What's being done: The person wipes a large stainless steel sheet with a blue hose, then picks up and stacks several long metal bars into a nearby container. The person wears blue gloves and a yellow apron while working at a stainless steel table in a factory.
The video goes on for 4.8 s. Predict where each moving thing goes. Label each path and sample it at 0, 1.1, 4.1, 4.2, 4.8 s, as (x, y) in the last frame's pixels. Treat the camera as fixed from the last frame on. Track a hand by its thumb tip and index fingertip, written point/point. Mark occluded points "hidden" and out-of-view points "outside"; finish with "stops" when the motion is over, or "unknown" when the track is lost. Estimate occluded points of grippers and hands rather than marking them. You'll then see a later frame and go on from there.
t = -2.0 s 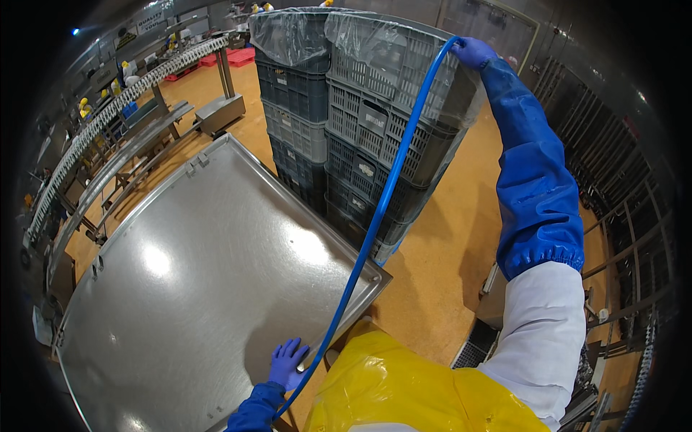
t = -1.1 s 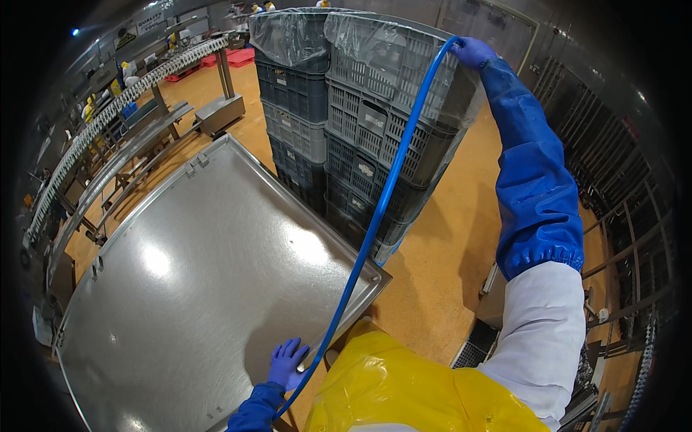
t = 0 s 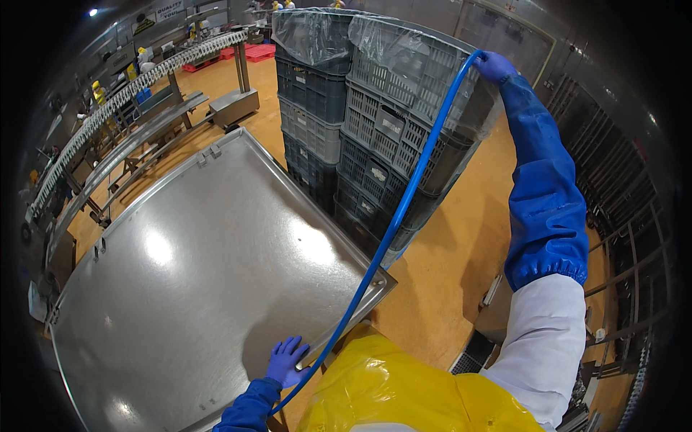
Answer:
blue hose: (396, 221) (391, 224) (364, 172) (374, 170) (511, 36)
left hand: (311, 371)/(307, 348) (314, 369)/(309, 346) (422, 93)/(415, 88) (473, 79)/(447, 63) (525, 42)/(503, 41)
right hand: (468, 59)/(472, 58) (468, 58)/(472, 58) (483, 55)/(489, 56) (487, 56)/(492, 57) (507, 57)/(510, 59)

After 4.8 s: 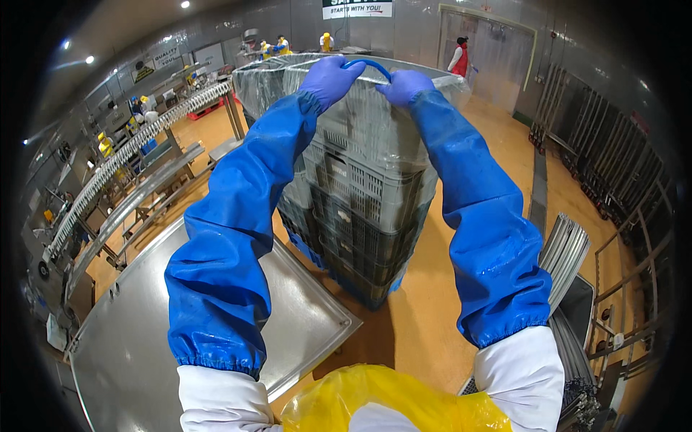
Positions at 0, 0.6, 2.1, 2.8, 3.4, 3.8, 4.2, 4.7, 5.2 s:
blue hose: (365, 62) (313, 158) hidden (489, 341) (498, 353) (492, 338) (510, 316) (488, 300) (488, 273)
long metal bar: hidden hidden hidden hidden (617, 310) (597, 291) (567, 264) (541, 252) (541, 227)
left hand: (365, 65)/(348, 76) (380, 40)/(380, 45) unknown
right hand: (376, 87)/(392, 84) (385, 78)/(398, 78) (498, 331)/(502, 334) (596, 332)/(598, 332) (644, 340)/(648, 334) unknown

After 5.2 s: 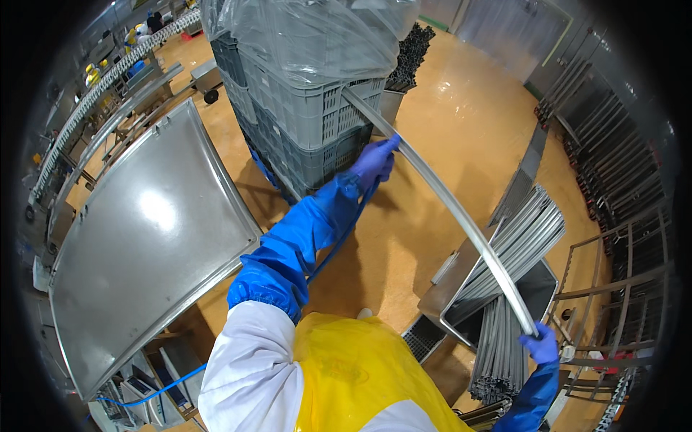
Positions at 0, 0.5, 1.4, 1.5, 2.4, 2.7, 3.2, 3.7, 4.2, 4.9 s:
blue hose: (341, 240) (352, 275) (331, 324) (329, 330) (298, 350) (242, 354) (208, 368) (190, 379) (206, 373) (202, 348)
long metal bar: (452, 205) (473, 155) (491, 170) (489, 168) hidden hidden (370, 85) hidden hidden (376, 80)
left hand: (400, 136)/(399, 154) (382, 201)/(384, 213) (354, 280)/(348, 291) (349, 286)/(345, 296) (316, 301)/(314, 309) (305, 306)/(302, 313) (298, 314)/(296, 319) (276, 316)/(276, 320) (265, 325)/(265, 329) (271, 317)/(269, 321)
right hand: (523, 339)/(527, 329) (519, 197)/(506, 181) (499, 203)/(491, 196) (498, 200)/(490, 194) (446, 136)/(438, 133) (405, 98)/(400, 97) (377, 88)/(375, 82) (377, 92)/(380, 96) (372, 87)/(383, 86) (372, 95)/(385, 95)

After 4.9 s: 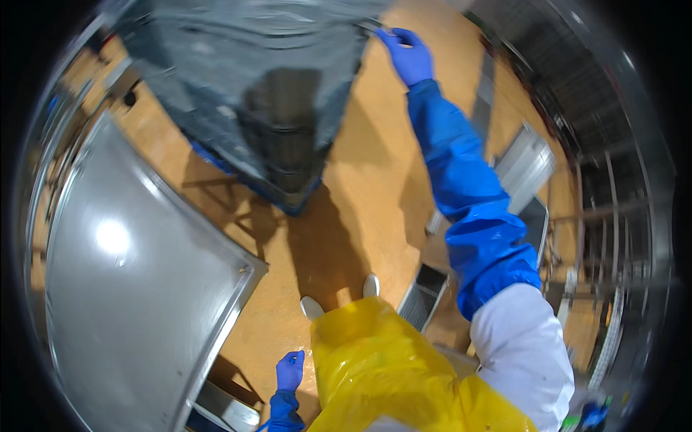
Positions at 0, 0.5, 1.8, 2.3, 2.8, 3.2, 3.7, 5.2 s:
blue hose: (263, 427) hidden (327, 399) (271, 408) (283, 423) (283, 427) outside (304, 424)
long metal bar: hidden hidden (541, 216) (439, 219) (440, 192) (469, 178) (466, 138) (368, 63)
left hand: (306, 357)/(304, 359) (353, 335)/(351, 339) (389, 303)/(379, 307) (378, 318)/(369, 320) (378, 325)/(369, 328) (375, 330)/(365, 333) (357, 348)/(349, 346) (313, 370)/(313, 371)
right hand: (373, 49)/(386, 47) (499, 261)/(500, 260) (541, 360)/(532, 365) (521, 330)/(521, 337) (525, 307)/(526, 313) (544, 278)/(545, 279) (546, 215)/(538, 203) (382, 74)/(382, 78)

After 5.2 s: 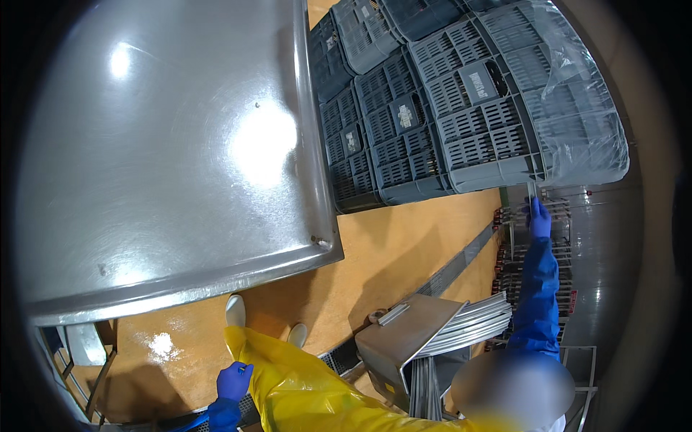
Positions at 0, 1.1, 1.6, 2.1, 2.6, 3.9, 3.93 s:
blue hose: (192, 424) hidden hidden hidden hidden (177, 363) (182, 361)
long metal bar: (532, 190) (530, 172) (532, 178) hidden hidden hidden hidden
left hand: (252, 369)/(244, 369) (256, 364)/(250, 367) (248, 368)/(241, 369) (246, 368)/(238, 369) (273, 375)/(263, 381) (312, 362)/(293, 364) (313, 363)/(294, 365)
right hand: (535, 202)/(528, 202) (531, 176)/(529, 178) (532, 179)/(530, 184) (508, 235)/(507, 232) (471, 372)/(468, 370) outside outside

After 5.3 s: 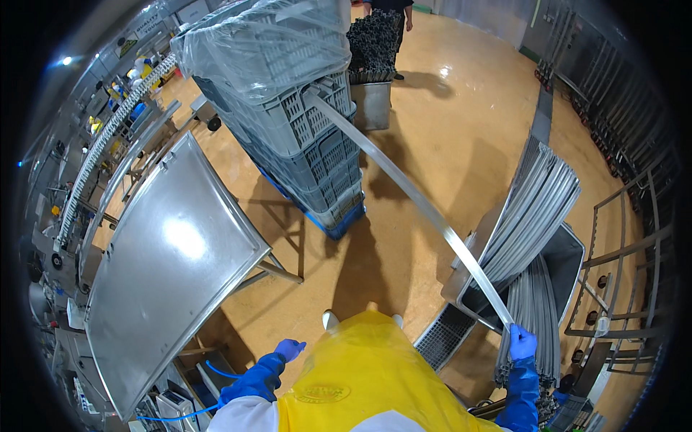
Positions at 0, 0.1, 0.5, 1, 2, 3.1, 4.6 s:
blue hose: (195, 414) (195, 413) (196, 414) (221, 415) (242, 420) (260, 407) (234, 415)
long metal bar: (422, 202) (421, 198) (428, 191) (366, 133) (366, 127) (379, 118) (360, 135)
left hand: (305, 345)/(301, 351) (306, 345)/(301, 350) (307, 346)/(302, 352) (309, 353)/(306, 359) (310, 367)/(309, 373) (317, 364)/(315, 370) (313, 368)/(308, 375)
right hand: (512, 326)/(513, 331) (513, 322)/(514, 327) (519, 299)/(523, 305) (439, 181)/(442, 185) (425, 171)/(428, 173) (435, 170)/(435, 173) (415, 180)/(416, 170)

